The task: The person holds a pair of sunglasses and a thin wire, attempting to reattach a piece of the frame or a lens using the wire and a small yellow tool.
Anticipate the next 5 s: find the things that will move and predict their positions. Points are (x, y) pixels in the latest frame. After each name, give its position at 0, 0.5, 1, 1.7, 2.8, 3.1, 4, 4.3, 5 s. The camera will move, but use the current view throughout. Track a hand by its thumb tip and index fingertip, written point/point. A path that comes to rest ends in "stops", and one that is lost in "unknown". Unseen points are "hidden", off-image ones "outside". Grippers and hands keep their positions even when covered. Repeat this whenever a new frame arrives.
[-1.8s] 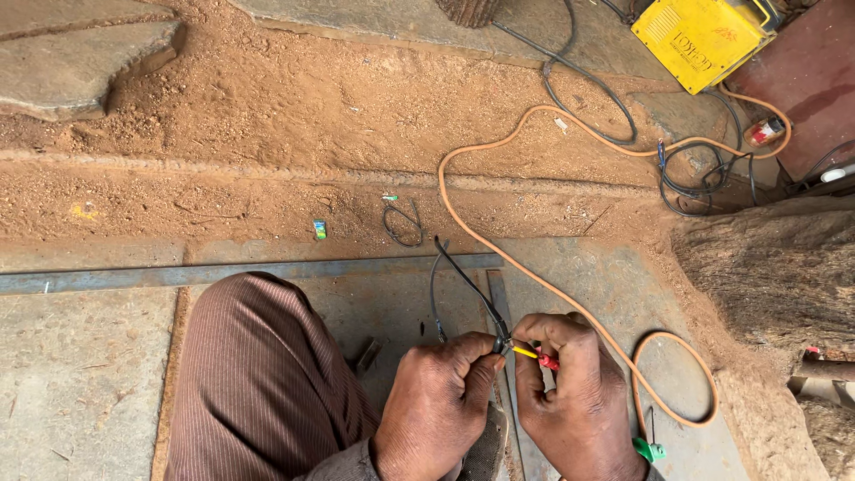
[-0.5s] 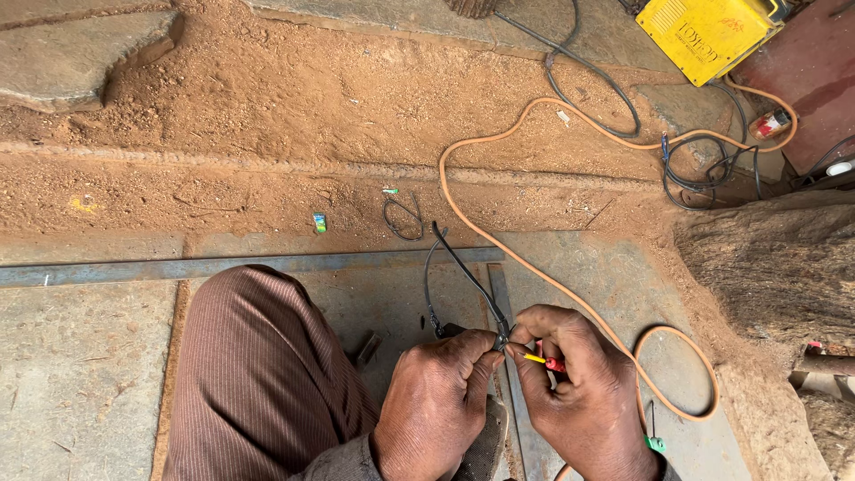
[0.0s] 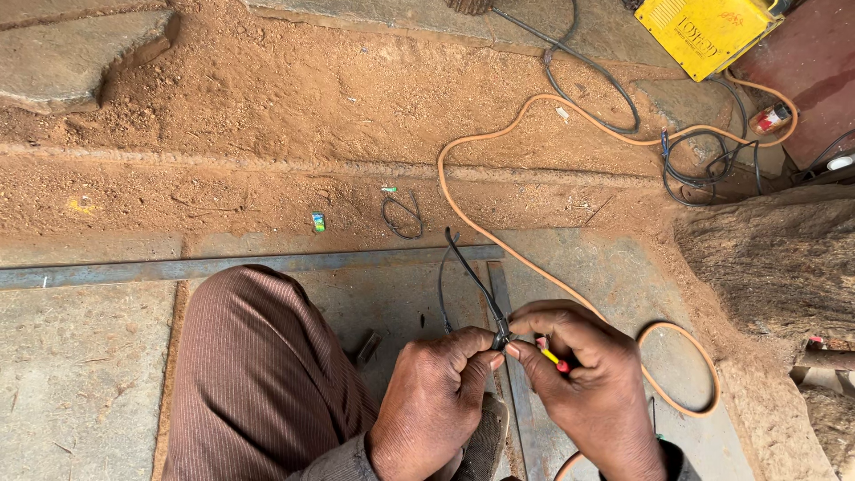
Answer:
black sunglasses: (489, 325) (509, 340) (509, 340) (511, 348) (497, 337) (504, 338) (516, 345) (510, 346) (502, 349)
small yellow and red screwdriver: (556, 359) (573, 334) (571, 329) (571, 333) (552, 384) (574, 361) (578, 362) (576, 367) (569, 359)
left hand: (498, 356)/(502, 348) (509, 363)/(519, 367) (505, 363)/(513, 367) (501, 366)/(510, 370) (499, 352)/(507, 361) (503, 354)/(507, 361) (519, 381)/(522, 380) (511, 384)/(516, 375) (507, 389)/(515, 373)
right hand: (512, 346)/(517, 323) (526, 356)/(541, 341) (526, 356)/(533, 346) (526, 361)/(542, 351) (536, 358)/(518, 331) (526, 351)/(531, 332) (530, 379)/(540, 369) (522, 384)/(533, 368) (522, 377)/(535, 360)

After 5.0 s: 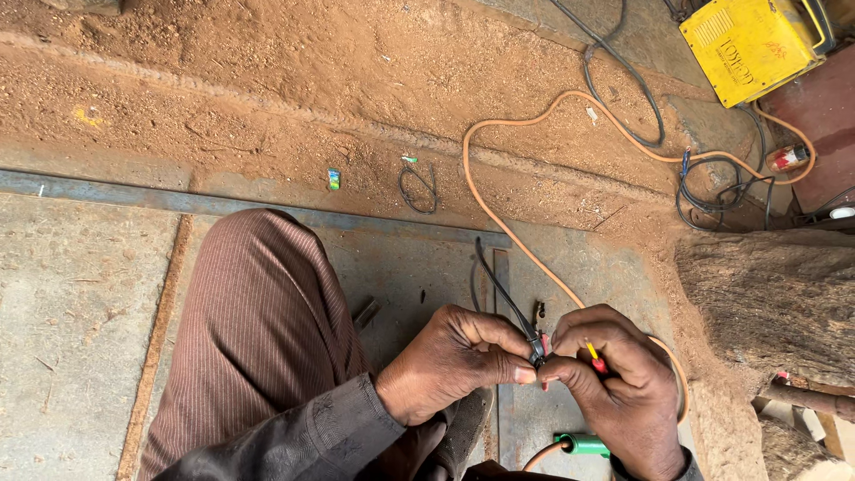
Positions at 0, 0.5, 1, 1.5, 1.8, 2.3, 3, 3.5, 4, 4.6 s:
black sunglasses: (526, 337) (530, 340) (530, 340) (534, 341) (536, 341) (534, 338) (496, 296) (492, 304) stops
small yellow and red screwdriver: (594, 357) (590, 354) (591, 353) (595, 363) (600, 369) (605, 353) (566, 357) (547, 351) (560, 340) (552, 339)
left hand: (527, 376)/(535, 361) (529, 377)/(533, 364) (530, 374)/(535, 362) (521, 368)/(534, 365) (529, 375)/(540, 372) (536, 379)/(540, 356) (509, 331)/(510, 315) (490, 323)/(494, 313) stops
right hand: (542, 367)/(560, 352) (541, 370)/(557, 355) (537, 372)/(557, 355) (537, 381)/(557, 366) (538, 385)/(562, 368) (542, 368)/(563, 356) (575, 363)/(579, 337) (557, 368)/(575, 346) (558, 360)/(587, 340) (551, 356)/(577, 337)

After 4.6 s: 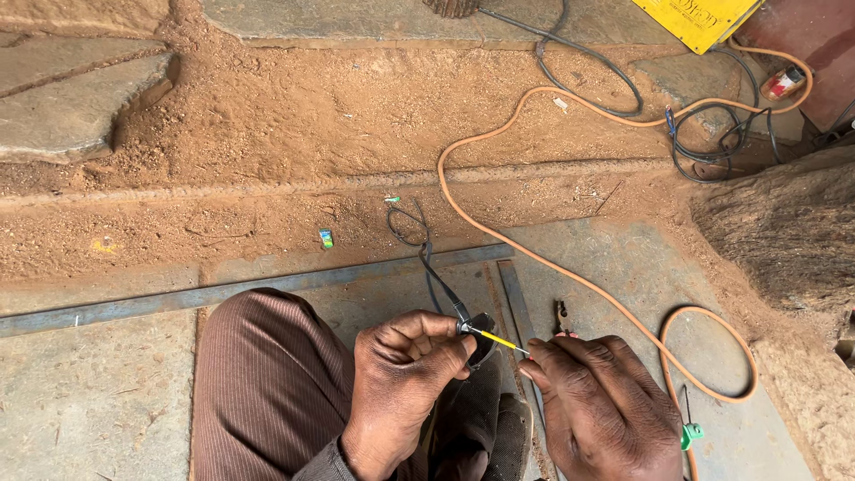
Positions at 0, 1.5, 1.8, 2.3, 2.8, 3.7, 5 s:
black sunglasses: (468, 329) (453, 322) (461, 322) (467, 335) (469, 335) (438, 313) (438, 317)
small yellow and red screwdriver: (517, 349) (512, 347) (512, 348) (507, 349) (509, 350) (503, 353) (492, 358)
left hand: (467, 344)/(470, 336) (453, 343)/(457, 334) (462, 344)/(464, 334) (457, 340)/(460, 336) (460, 342)/(464, 337) (449, 347)/(452, 336) (451, 348)/(451, 336)
right hand: (523, 366)/(537, 342) (515, 367)/(538, 350) (513, 365)/(537, 349) (510, 369)/(530, 352) (511, 368)/(529, 354) (511, 370)/(531, 350) (498, 374)/(512, 365)

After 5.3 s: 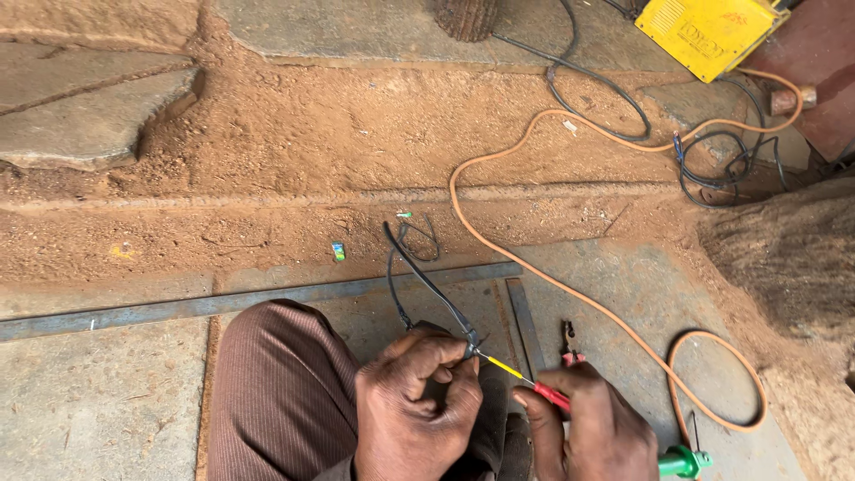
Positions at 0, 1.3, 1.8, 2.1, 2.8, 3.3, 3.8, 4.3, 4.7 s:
black sunglasses: (452, 334) (500, 352) (509, 376) (511, 372) (504, 362) (502, 357) (501, 353) (476, 334) (470, 336)
small yellow and red screwdriver: (525, 379) (574, 355) (596, 372) (600, 383) (604, 406) (603, 407) (603, 406) (570, 379) (558, 403)
left hand: (465, 366)/(467, 349) (493, 379)/(499, 356) (500, 400)/(504, 383) (501, 401)/(510, 388) (512, 404)/(510, 390) (518, 408)/(513, 385) (517, 398)/(512, 378) (495, 370)/(489, 350) (486, 364)/(482, 350)
right hand: (518, 387)/(548, 376) (519, 367)/(518, 360) (531, 393)/(532, 386) (535, 399)/(538, 387) (540, 394)/(544, 382) (535, 389)/(544, 373) (534, 388)/(544, 363) (579, 399)/(584, 373) (573, 423)/(578, 396)

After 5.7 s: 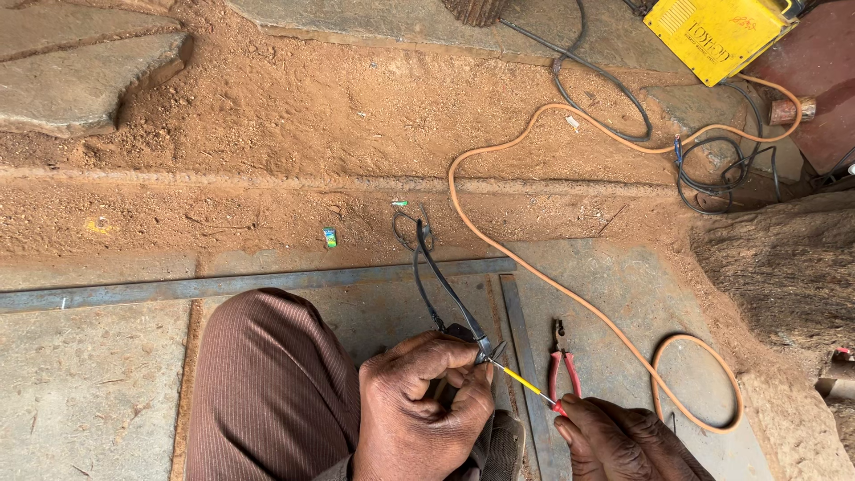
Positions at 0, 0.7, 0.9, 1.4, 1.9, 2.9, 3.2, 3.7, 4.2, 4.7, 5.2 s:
black sunglasses: (470, 339) (471, 338) (472, 338) (473, 343) (475, 343) (466, 344) (465, 340) (464, 340) (461, 342) (448, 341) (452, 346)
small yellow and red screwdriver: (541, 394) (540, 393) (541, 390) (538, 396) (536, 394) (534, 394) (537, 397) (535, 394) (527, 401) (506, 392) (521, 403)
left hand: (483, 371)/(480, 359) (486, 368)/(482, 355) (485, 368)/(484, 358) (477, 370)/(480, 365) (478, 372)/(479, 366) (479, 377)/(478, 359) (480, 374)/(478, 358) (477, 378)/(474, 357) (482, 379)/(473, 358) (467, 375)/(459, 358) (472, 386)/(466, 366)
right hand: (563, 421)/(573, 401) (563, 415)/(573, 399) (569, 414)/(576, 396) (565, 411)/(571, 398) (561, 420)/(567, 398) (543, 405)/(562, 389) (536, 400)/(566, 395) (540, 399)/(565, 397) (529, 422)/(555, 398) (518, 403)/(534, 401) (523, 421)/(542, 409)

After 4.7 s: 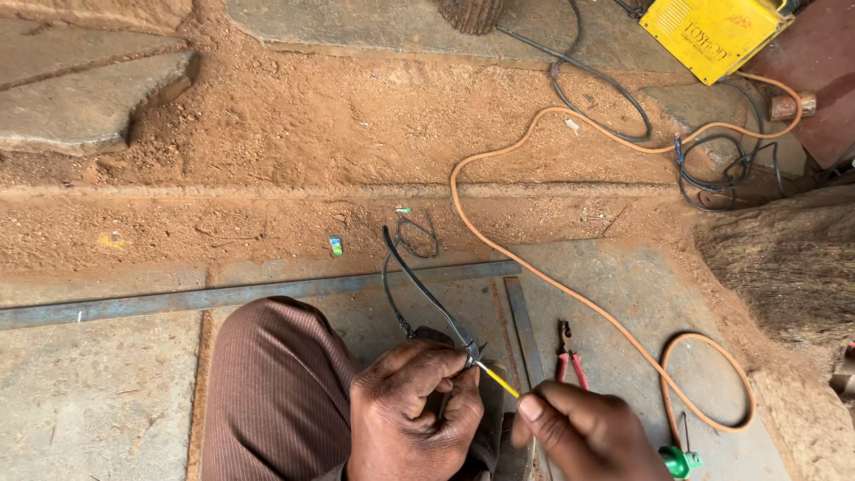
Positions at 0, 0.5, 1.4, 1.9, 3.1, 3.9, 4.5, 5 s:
small yellow and red screwdriver: (513, 391) (527, 401) (523, 398) (522, 391) (521, 394) (525, 396) (517, 393) (518, 399)
left hand: (474, 375)/(466, 358) (479, 385)/(472, 365) (465, 388)/(464, 372) (461, 381)/(457, 362) (460, 379)/(458, 365) (462, 385)/(463, 374) stops
right hand: (526, 402)/(541, 400) (531, 419)/(548, 406) (542, 417)/(537, 389) (564, 429)/(571, 382) (561, 447)/(565, 399) (571, 442)/(573, 399) (550, 425)/(559, 396) (529, 430)/(554, 394)

